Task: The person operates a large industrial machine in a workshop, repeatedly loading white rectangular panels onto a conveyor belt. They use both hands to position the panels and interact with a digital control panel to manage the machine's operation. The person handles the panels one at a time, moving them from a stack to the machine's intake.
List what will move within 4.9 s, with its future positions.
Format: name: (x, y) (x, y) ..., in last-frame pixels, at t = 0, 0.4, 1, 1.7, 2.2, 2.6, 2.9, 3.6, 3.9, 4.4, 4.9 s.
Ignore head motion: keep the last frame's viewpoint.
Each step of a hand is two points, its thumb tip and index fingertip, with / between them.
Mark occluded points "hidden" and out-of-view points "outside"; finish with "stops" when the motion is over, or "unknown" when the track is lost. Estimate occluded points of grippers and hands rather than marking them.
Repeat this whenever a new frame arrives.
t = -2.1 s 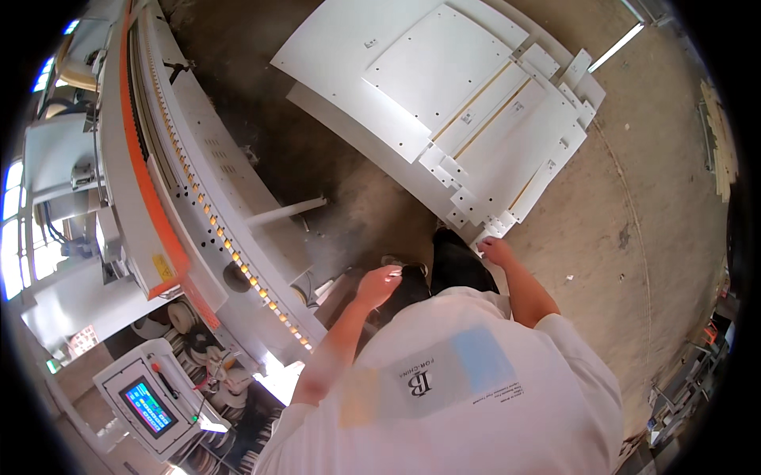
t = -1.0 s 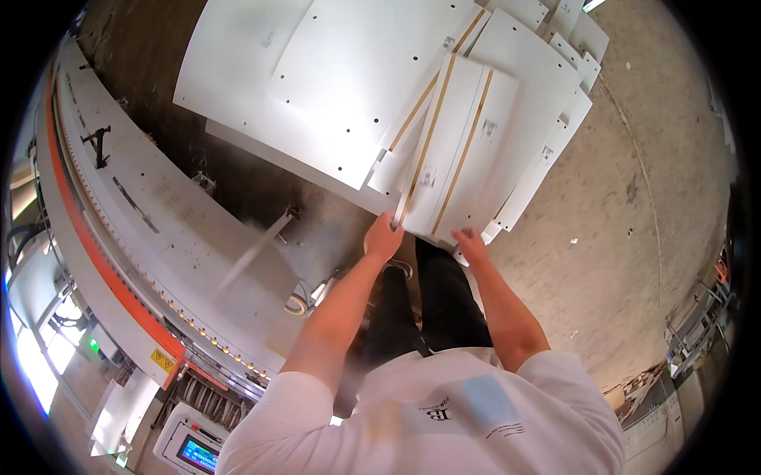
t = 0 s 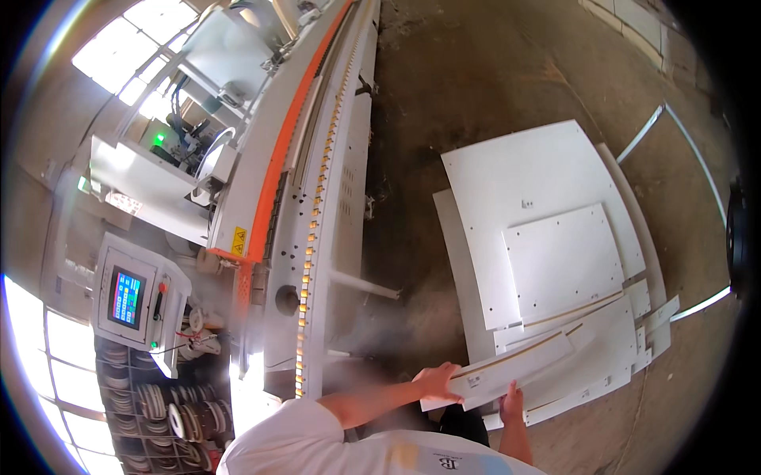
narrow white grooved panel: (499, 370) (462, 365) (284, 346) (240, 342) (248, 317) (233, 304) hidden hidden hidden hidden hidden
narrow white grooved panel: (527, 370) (525, 339) (461, 323) (438, 345) (436, 356) (443, 360) (376, 358) (262, 338) (253, 342) stops
left hand: (460, 401)/(458, 369) (420, 400)/(420, 362) (312, 389)/(297, 369) (270, 363)/(261, 354) (272, 325)/(261, 315) (340, 410)/(325, 377) (335, 417)/(314, 384) (282, 380)/(265, 367) (270, 368)/(262, 359) stops
right hand: (513, 381)/(504, 385) (493, 362)/(485, 360) (423, 361)/(427, 352) (389, 379)/(397, 369) (382, 392)/(392, 380) (388, 396)/(395, 383) (351, 395)/(355, 382) (377, 398)/(380, 385) (383, 394)/(388, 381) (436, 396)/(446, 386) (447, 398)/(457, 389)

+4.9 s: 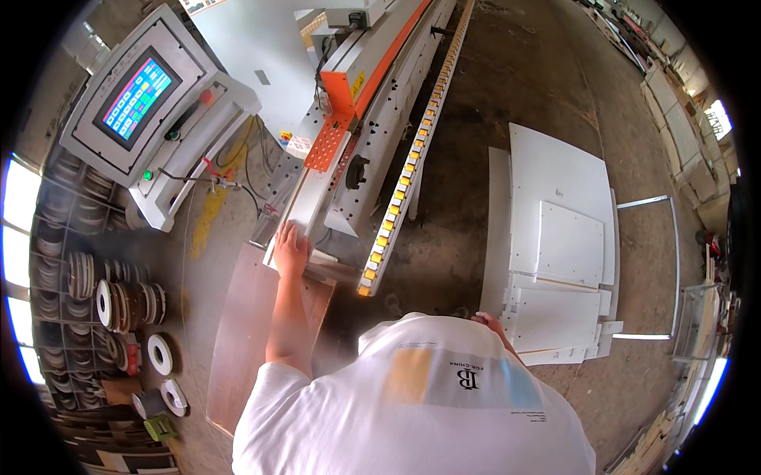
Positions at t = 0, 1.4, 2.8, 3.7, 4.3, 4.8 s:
wide white rectangular panel: (558, 318) (558, 318) (558, 318) (562, 316) (568, 303) (512, 265)
left hand: (304, 238)/(296, 226) (312, 230)/(304, 217) (425, 316)/(428, 311) (441, 315)/(438, 312) (525, 309)/(522, 306) (433, 288)/(433, 280)
right hand: (473, 319)/(476, 315) (473, 317)/(474, 316) (481, 344)/(478, 346) (507, 350)/(495, 349) (527, 341)/(519, 335) (528, 297)/(516, 288)

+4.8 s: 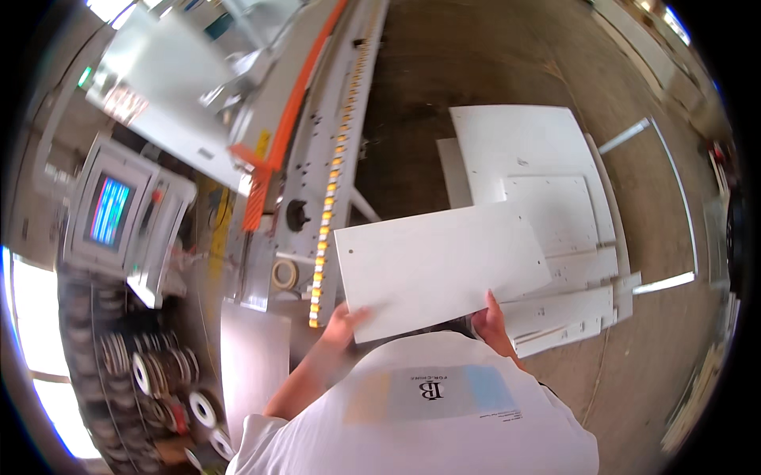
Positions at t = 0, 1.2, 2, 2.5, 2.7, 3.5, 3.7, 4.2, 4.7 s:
wide white rectangular panel: (442, 268) (275, 278) (290, 233) (360, 113) stops
long white drilled panel: (559, 312) (559, 312) (559, 312) (559, 312) (559, 312) (536, 322) (537, 321) (557, 311) (567, 167)
left hand: (368, 310)/(372, 301) (319, 365)/(290, 356) (318, 314)/(291, 302) (330, 287)/(320, 269) (364, 304)/(361, 289) (388, 351)/(387, 342) (394, 351)/(392, 343) (416, 330)/(417, 322) (490, 295)/(497, 270)
right hand: (490, 290)/(476, 284) (322, 286)/(324, 280) (322, 252)/(325, 242) (479, 337)/(478, 340) (491, 355)/(487, 358) (501, 333)/(494, 339) (506, 329)/(499, 333) (537, 326)/(536, 322) (561, 346)/(571, 338)

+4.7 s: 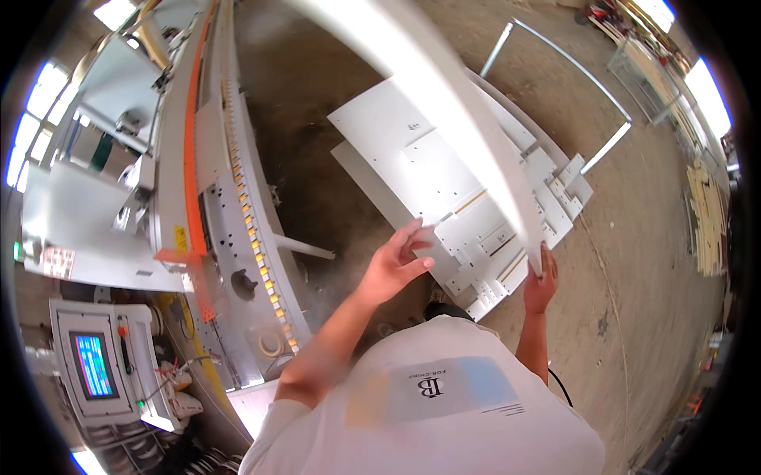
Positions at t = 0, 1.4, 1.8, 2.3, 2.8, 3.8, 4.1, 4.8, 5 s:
long white drilled panel: (452, 107) (242, 370) (243, 365) (239, 349) (230, 328) (215, 259) (215, 259) hidden hidden
squarish white drilled panel: (438, 175) (438, 175) (438, 175) (438, 175) (438, 175) (438, 175) (438, 175) (455, 151) (455, 150)
left hand: (427, 259)/(423, 233) (274, 348)/(264, 342) (264, 354)/(252, 341) (251, 331)/(242, 318) (253, 323)/(244, 313) (290, 302)/(264, 293) (276, 288)/(249, 282) stops
right hand: (534, 262)/(538, 249) (409, 293)/(404, 274) (454, 309)/(455, 296) (468, 310)/(471, 300) (467, 309)/(471, 301) (460, 303)/(464, 302) (460, 272)/(462, 278) (457, 211)/(457, 218) (456, 208)/(454, 215)

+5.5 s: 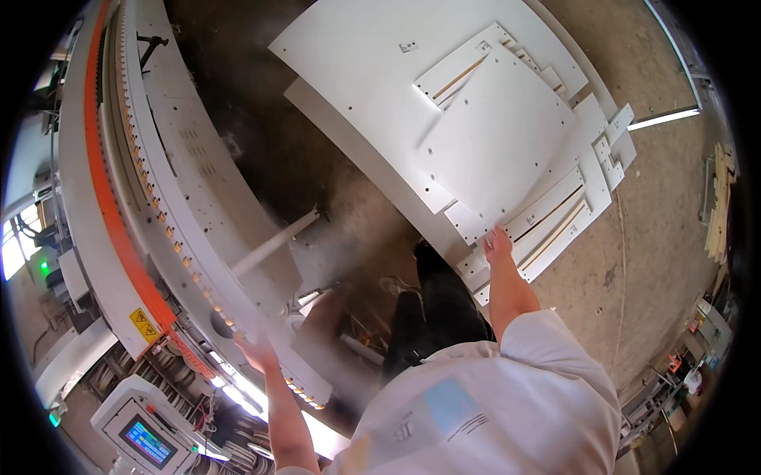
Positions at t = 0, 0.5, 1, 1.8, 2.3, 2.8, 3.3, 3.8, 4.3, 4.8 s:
squarish white drilled panel: (496, 140) (503, 160) (500, 167) (476, 317) (302, 366) (271, 380) (258, 348) (234, 286) (75, 179) (75, 179)
left hand: (262, 328)/(235, 331) (261, 327)/(233, 330) (263, 326)/(234, 328) (368, 333)/(360, 306) (358, 361)/(351, 344) (334, 374)/(344, 366) (329, 386)/(335, 385) (321, 382)/(328, 381) (378, 366)/(381, 361) (388, 349)/(388, 344)
right hand: (498, 224)/(497, 225) (486, 222)/(479, 231) (480, 208)/(472, 208) (536, 303)/(529, 282) (436, 309)/(425, 302) (350, 336)/(354, 314) (316, 327)/(322, 308) (276, 272)/(284, 261) (421, 270)/(423, 269) (494, 236)/(489, 239)

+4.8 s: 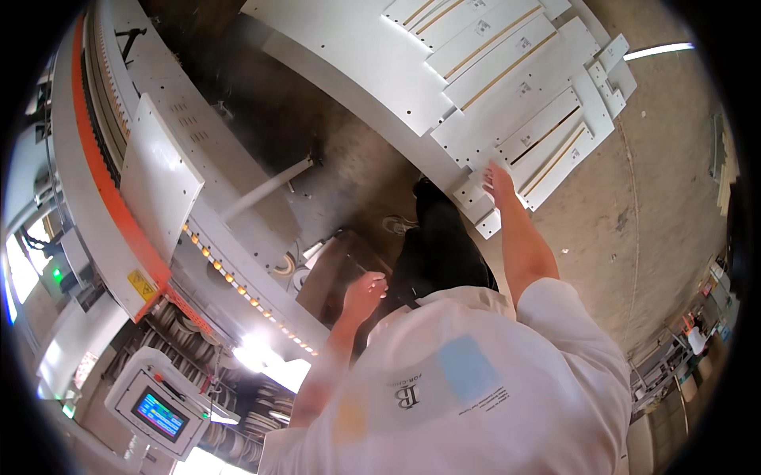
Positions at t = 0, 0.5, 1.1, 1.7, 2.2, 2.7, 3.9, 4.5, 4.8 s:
long white drilled panel: (518, 95) (523, 91) (548, 116) (682, 133) (311, 302) (289, 330) (276, 340) (251, 305) (228, 292)
left hand: (383, 283)/(384, 279) (382, 278)/(383, 275) (376, 261)/(378, 257) (372, 290)/(382, 269) (278, 342)/(284, 337) (340, 383)/(341, 377) (274, 330)/(265, 330) (239, 298)/(228, 296) (266, 289)/(247, 285)
right hand: (490, 161)/(487, 166) (480, 136)/(479, 146) (530, 163)/(525, 167) (511, 243)/(511, 215) (378, 239)/(353, 208) (282, 315)/(288, 303) (489, 226)/(493, 219) (442, 229)/(442, 214) (479, 229)/(479, 218)

